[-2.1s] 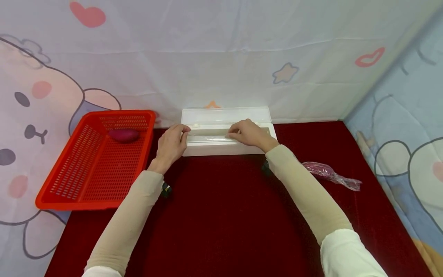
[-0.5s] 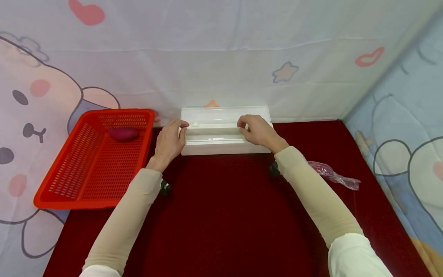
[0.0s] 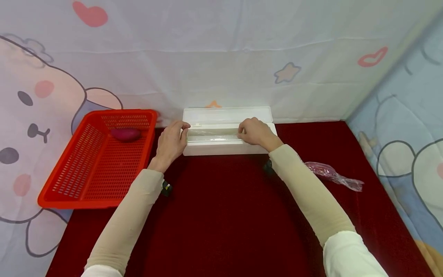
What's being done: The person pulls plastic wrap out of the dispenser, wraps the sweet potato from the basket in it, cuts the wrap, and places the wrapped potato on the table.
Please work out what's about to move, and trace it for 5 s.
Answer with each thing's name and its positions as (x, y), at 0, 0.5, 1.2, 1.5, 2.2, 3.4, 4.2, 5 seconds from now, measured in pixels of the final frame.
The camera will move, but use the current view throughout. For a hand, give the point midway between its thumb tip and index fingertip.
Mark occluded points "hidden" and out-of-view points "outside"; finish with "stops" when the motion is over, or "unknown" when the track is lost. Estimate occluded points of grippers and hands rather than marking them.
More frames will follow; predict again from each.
clear plastic wrap sheet: (216, 133) (217, 132) (217, 131) (217, 130) (218, 131) (222, 128) (222, 127) (225, 125)
left hand: (188, 129) (189, 128) (188, 125) (188, 125) (188, 126) (187, 123) (187, 121) (186, 119)
right hand: (235, 136) (241, 132) (242, 129) (242, 130) (244, 132) (253, 123) (254, 126) (260, 121)

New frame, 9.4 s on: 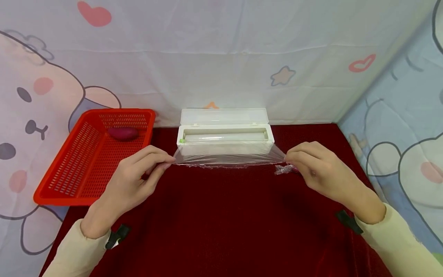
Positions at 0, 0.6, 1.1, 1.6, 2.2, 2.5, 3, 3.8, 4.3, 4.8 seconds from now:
clear plastic wrap sheet: (228, 156) (228, 168) (228, 175) (227, 177) (226, 179) (225, 180) stops
left hand: (173, 164) (178, 185) (182, 193) (182, 200) (185, 204) (185, 206) (186, 211) (186, 215) (183, 218) (180, 224)
right hand: (283, 161) (280, 178) (276, 188) (270, 194) (265, 195) (265, 196) (263, 202) (259, 206) stops

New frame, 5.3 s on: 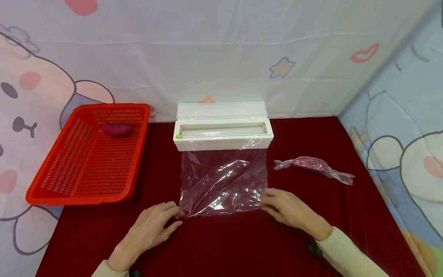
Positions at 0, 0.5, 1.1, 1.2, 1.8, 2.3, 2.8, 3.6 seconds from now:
left hand: (182, 215) (184, 209) (175, 203) (174, 201) (156, 172) (139, 152) (124, 137) (113, 112)

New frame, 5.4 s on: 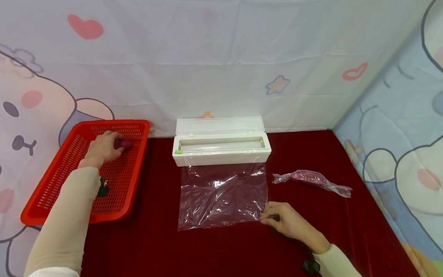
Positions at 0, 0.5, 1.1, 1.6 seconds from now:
left hand: (126, 143) (128, 144) (131, 147) (132, 151)

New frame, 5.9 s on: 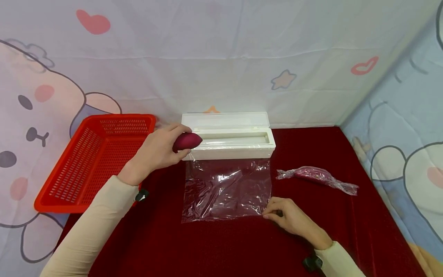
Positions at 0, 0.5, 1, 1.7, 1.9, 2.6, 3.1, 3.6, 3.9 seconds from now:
clear plastic wrap sheet: (227, 187) (227, 187) (227, 187) (229, 189) (230, 189) (233, 193) stops
purple sweet potato: (186, 142) (200, 151) (216, 164) (226, 172) (228, 175) (231, 179) (229, 180) (229, 183) (229, 184)
left hand: (190, 142) (203, 151) (219, 162) (228, 170) (230, 173) (231, 178) (229, 178) (229, 180) (230, 182)

